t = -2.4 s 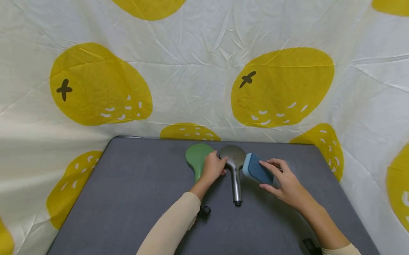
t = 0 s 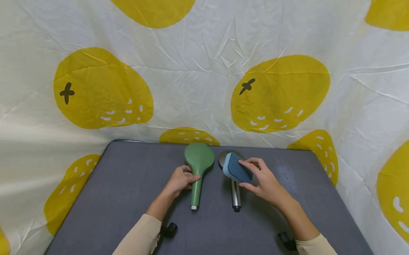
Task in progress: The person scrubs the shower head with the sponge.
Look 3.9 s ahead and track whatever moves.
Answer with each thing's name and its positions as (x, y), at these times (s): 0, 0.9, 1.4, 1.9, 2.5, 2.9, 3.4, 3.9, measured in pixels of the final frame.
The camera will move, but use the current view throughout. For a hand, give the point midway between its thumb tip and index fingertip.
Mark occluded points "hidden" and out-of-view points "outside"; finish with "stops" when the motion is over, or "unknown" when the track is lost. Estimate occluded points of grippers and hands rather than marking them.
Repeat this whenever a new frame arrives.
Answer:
green shower head: (199, 168) (203, 157) (206, 153) (208, 155) (207, 161) stops
blue sponge: (238, 169) (220, 160) (209, 158) (207, 156) (212, 129) (210, 137) (204, 164) (211, 146)
left hand: (201, 175) (206, 169) (210, 170) (211, 173) (209, 175) (210, 173) stops
right hand: (243, 175) (228, 168) (214, 168) (212, 164) (215, 135) (213, 143) (209, 171) (215, 153)

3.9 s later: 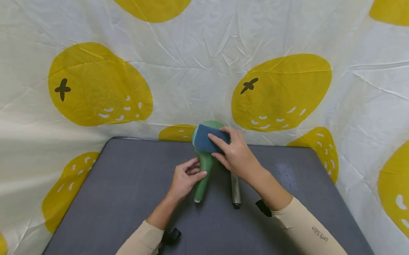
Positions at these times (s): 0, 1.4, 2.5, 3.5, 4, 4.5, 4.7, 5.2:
green shower head: (207, 154) (211, 140) (209, 146) (205, 149) (206, 148) (203, 148) stops
blue sponge: (211, 140) (212, 143) (215, 126) (216, 136) (225, 120) (218, 133) (211, 146) (216, 142)
left hand: (208, 165) (213, 156) (211, 156) (206, 158) (206, 160) (205, 158) stops
right hand: (215, 147) (216, 150) (218, 133) (221, 142) (231, 125) (223, 140) (216, 154) (221, 148)

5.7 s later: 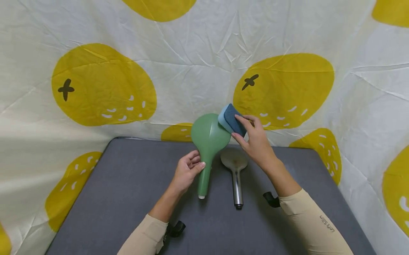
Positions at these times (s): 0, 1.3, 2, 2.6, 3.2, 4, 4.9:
green shower head: (208, 147) (211, 151) (211, 150) (214, 153) (212, 154) (215, 156) (215, 157)
blue sponge: (233, 121) (213, 151) (228, 125) (225, 120) (219, 134) (210, 151) (217, 135)
left hand: (208, 158) (218, 165) (216, 167) (220, 171) (220, 167) (221, 167) (219, 170)
right hand: (238, 126) (220, 157) (233, 129) (231, 124) (225, 140) (217, 158) (223, 143)

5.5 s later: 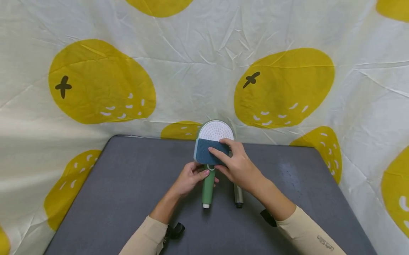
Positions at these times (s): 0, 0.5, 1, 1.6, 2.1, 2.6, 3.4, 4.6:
blue sponge: (211, 152) (216, 140) (223, 123) (215, 139) (213, 142) (224, 124) (212, 159) (230, 134)
right hand: (217, 160) (222, 148) (228, 129) (219, 147) (218, 149) (227, 131) (217, 165) (234, 141)

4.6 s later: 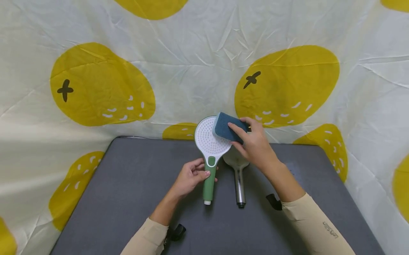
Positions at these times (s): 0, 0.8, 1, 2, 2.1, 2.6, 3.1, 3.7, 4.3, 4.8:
green shower head: (212, 151) (209, 149) (210, 151) (208, 149) (207, 148) (207, 145) (206, 148) (209, 146) (207, 142) (209, 145)
blue sponge: (230, 129) (229, 160) (230, 154) (230, 132) (227, 136) (216, 155) (216, 152) (228, 131) (217, 155) (228, 133)
right hand: (234, 135) (234, 165) (234, 160) (236, 137) (234, 143) (226, 160) (224, 156) (235, 139) (225, 162) (236, 141)

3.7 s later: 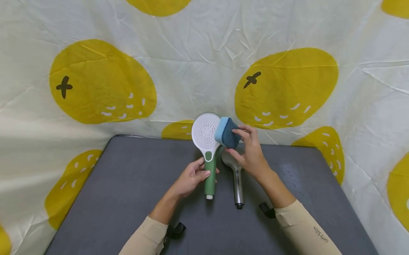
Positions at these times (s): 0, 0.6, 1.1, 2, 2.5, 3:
blue sponge: (228, 133) (217, 157) (228, 135) (235, 139) (239, 127) (238, 138)
left hand: (217, 166) (214, 162) (215, 165) (213, 159) (213, 163) (209, 159)
right hand: (235, 141) (224, 164) (236, 144) (242, 145) (247, 131) (245, 143)

